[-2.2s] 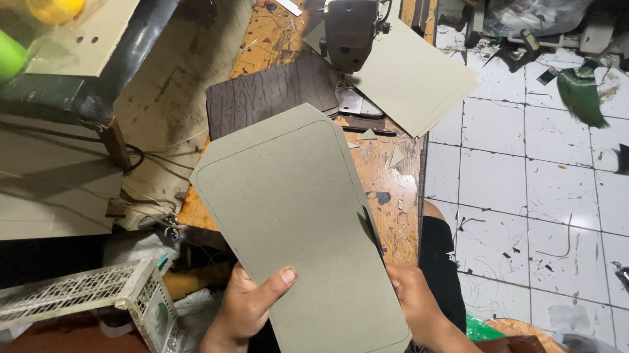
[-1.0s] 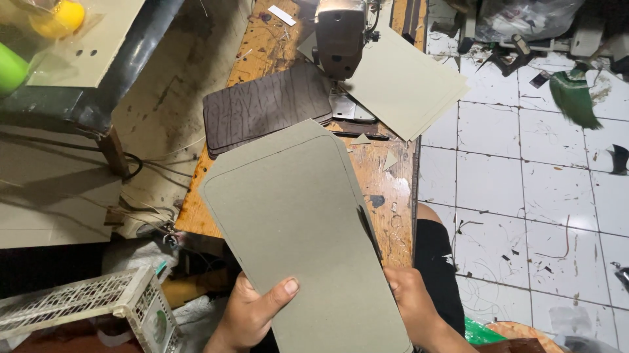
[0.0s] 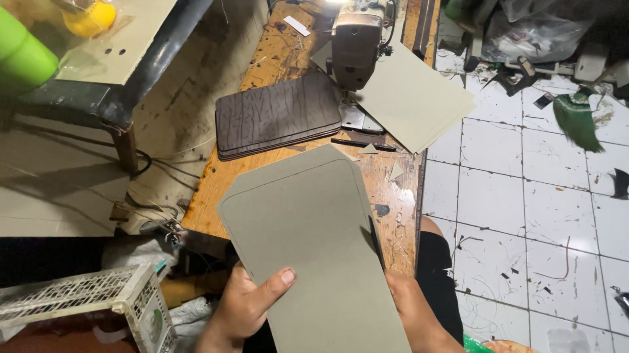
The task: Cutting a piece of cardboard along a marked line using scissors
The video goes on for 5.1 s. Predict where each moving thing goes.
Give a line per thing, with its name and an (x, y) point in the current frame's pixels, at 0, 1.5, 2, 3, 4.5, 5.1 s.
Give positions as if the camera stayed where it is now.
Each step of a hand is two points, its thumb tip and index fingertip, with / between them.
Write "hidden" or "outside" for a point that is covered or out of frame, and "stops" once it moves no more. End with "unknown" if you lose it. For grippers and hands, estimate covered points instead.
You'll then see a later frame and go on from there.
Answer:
grey-green cardboard sheet with marked outline: (313, 257) (314, 259) (316, 258) (318, 257) (290, 245) (303, 257)
large black scissors: (380, 257) (382, 256) (383, 257) (388, 251) (362, 260) (376, 270)
left hand: (288, 271)/(292, 245) (290, 280)/(293, 249) (291, 279)/(291, 245) (296, 285)/(296, 249) (256, 250)/(252, 218) (277, 269)/(281, 240)
right hand: (367, 297)/(380, 301) (371, 296)/(384, 302) (375, 294)/(399, 301) (374, 291)/(396, 299) (351, 314)/(352, 314) (354, 300)/(344, 281)

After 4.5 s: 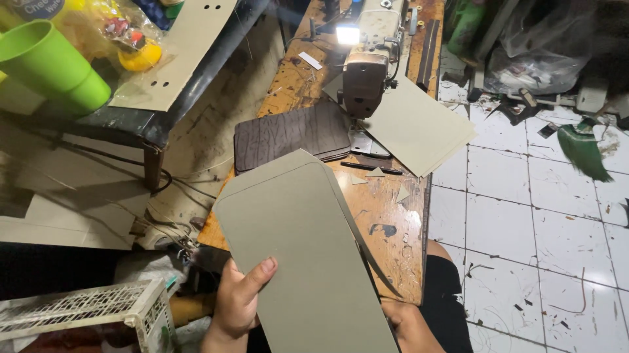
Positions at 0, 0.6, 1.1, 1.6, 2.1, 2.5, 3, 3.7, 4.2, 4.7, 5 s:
grey-green cardboard sheet with marked outline: (303, 258) (314, 270) (324, 273) (325, 272) (330, 271) (330, 271) (332, 271) stops
large black scissors: (370, 276) (384, 284) (385, 259) (389, 257) (394, 259) (394, 258) (394, 254) (397, 255) (397, 249) (399, 255) (400, 256)
left hand: (271, 261)/(268, 232) (289, 280)/(294, 254) (298, 287)/(301, 258) (302, 288)/(303, 257) (306, 286)/(309, 260) (307, 286)/(311, 259) (309, 290)/(313, 262) (311, 292)/(315, 263) (315, 298)/(320, 267) (315, 298)/(320, 268) (312, 296)/(316, 264)
right hand: (360, 327)/(360, 329) (363, 312)/(353, 295) (359, 295)/(344, 280) (362, 296)/(358, 292) (379, 295)/(389, 304) (381, 296)/(392, 304) (378, 288)/(367, 288) (377, 296)/(388, 303) (381, 281)/(373, 280) (386, 288)/(404, 295) (386, 285)/(393, 293)

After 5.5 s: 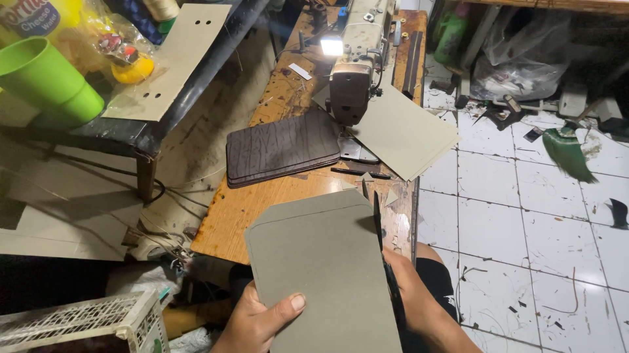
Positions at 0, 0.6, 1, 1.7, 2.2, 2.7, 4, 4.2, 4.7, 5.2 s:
grey-green cardboard sheet with marked outline: (321, 277) (321, 276) (318, 278) (312, 279) (306, 281) (301, 281) (279, 280) (280, 279) (275, 259) (255, 263)
large black scissors: (384, 257) (385, 257) (386, 258) (382, 259) (383, 261) (379, 261) (383, 269) (384, 270) (378, 253) (382, 272)
left hand: (298, 298)/(305, 266) (297, 299)/(305, 267) (297, 298)/(306, 268) (288, 297)/(298, 267) (281, 296)/(293, 269) (276, 295)/(289, 262) (258, 284)/(274, 256) (257, 279)/(273, 252) (310, 317)/(344, 307) (338, 255)/(361, 258)
right hand: (361, 273)/(345, 260) (374, 279)/(384, 285) (367, 269)/(357, 273) (375, 269)/(354, 266) (370, 273)/(394, 284) (363, 273)/(370, 285) (368, 287)/(397, 296) (368, 286)/(396, 296) (360, 265)/(379, 282) (361, 283)/(366, 296)

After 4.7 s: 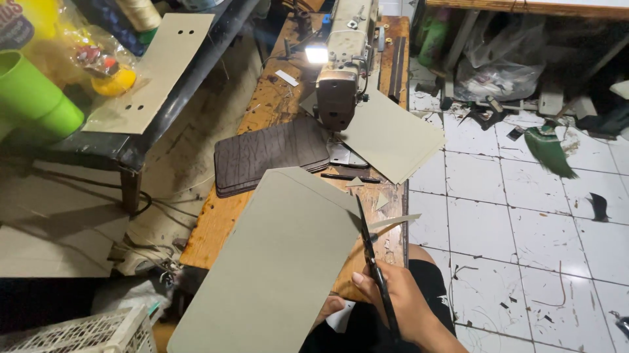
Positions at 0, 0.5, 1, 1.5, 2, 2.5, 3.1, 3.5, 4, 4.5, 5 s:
grey-green cardboard sheet with marked outline: (267, 272) (247, 278) (238, 276) (226, 274) (219, 272) (213, 269) (207, 271) (208, 269) (208, 273) (210, 278) (214, 276)
large black scissors: (371, 262) (376, 281) (371, 284) (367, 291) stops
left hand: (306, 330)/(339, 318) (331, 265)/(354, 267) (326, 271)/(351, 274) (322, 274)/(354, 278) (318, 274)/(345, 281) (317, 275)/(340, 289) (316, 276)/(314, 296) (317, 274)/(316, 295) (311, 277)/(306, 289) (320, 272)/(321, 290) (321, 274)/(319, 296)
right hand: (354, 274)/(373, 291) (355, 295)/(361, 307) (350, 295)/(341, 287) (345, 302)/(329, 295) (348, 307)/(328, 297) (355, 311)/(372, 325) (354, 313)/(382, 327) (351, 309)/(375, 327) (347, 313)/(380, 328) (347, 310)/(338, 310) (347, 313)/(343, 314)

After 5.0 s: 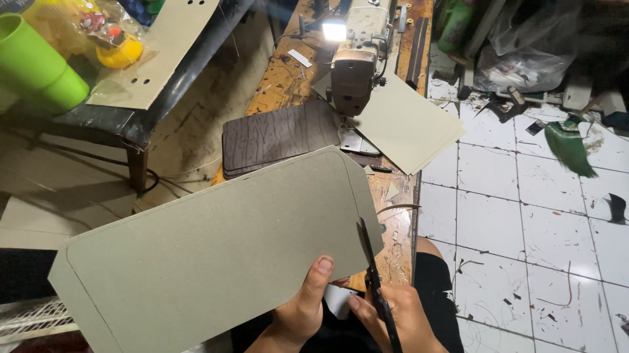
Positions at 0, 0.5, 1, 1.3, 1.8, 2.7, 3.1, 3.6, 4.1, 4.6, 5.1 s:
grey-green cardboard sheet with marked outline: (216, 255) (214, 259) (214, 262) (221, 264) (224, 264) (237, 265) (233, 267) (265, 263) (275, 266) (272, 273) (231, 264)
large black scissors: (374, 280) (370, 280) (370, 282) (373, 282) (375, 283) (379, 285) (378, 286) (376, 264) (372, 261) (365, 252) (353, 271)
left hand: (325, 259)/(322, 281) (323, 261)/(324, 271) (323, 265)/(335, 290) (326, 268)/(324, 256) (329, 271)/(326, 270) (334, 276)/(323, 263) (334, 277)/(319, 259) (334, 283)/(302, 253) (338, 288)/(310, 260) (337, 291)/(312, 268) (294, 274)/(268, 251)
right hand: (350, 299)/(345, 300) (348, 297)/(338, 291) (343, 296)/(336, 295) (344, 293)/(335, 298) (349, 295)/(346, 303) (355, 290)/(354, 306) (354, 292)/(351, 307) (350, 290)/(350, 246) (346, 296)/(358, 281) (339, 288)/(350, 302) (342, 294)/(348, 321)

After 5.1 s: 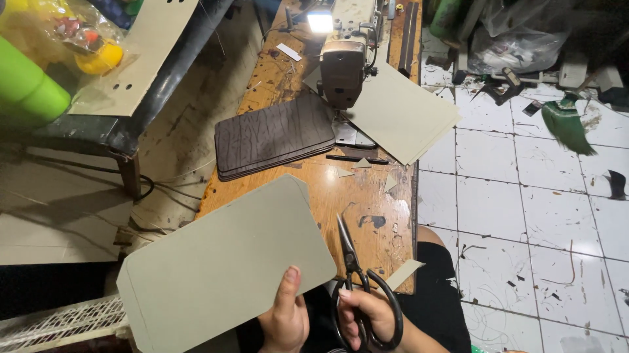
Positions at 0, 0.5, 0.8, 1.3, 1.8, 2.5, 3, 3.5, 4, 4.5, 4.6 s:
grey-green cardboard sheet with marked outline: (228, 268) (230, 259) (238, 260) (241, 269) (243, 269) (240, 278) (239, 279) (242, 281) stops
large black scissors: (353, 266) (460, 272) (382, 263) (361, 271) (361, 272) (364, 271) (368, 272) (371, 272) (373, 272) stops
cardboard offcut strip: (403, 275) (392, 284) (408, 273) stops
left hand: (293, 273)/(265, 252) (303, 268)/(280, 241) (312, 277)/(301, 257) (323, 287)/(325, 275) (323, 284)/(329, 278) (329, 290)/(337, 290) (332, 292)/(340, 296) (334, 294)/(346, 302) stops
right hand: (343, 290)/(350, 317) (422, 304)/(414, 255) (357, 291)/(352, 301) (336, 291)/(333, 290) (331, 294)/(343, 314) (335, 289)/(348, 316) (341, 294)/(352, 317) (341, 296)/(352, 314) (349, 300)/(358, 316) (341, 298)/(355, 313) (342, 298)/(356, 312)

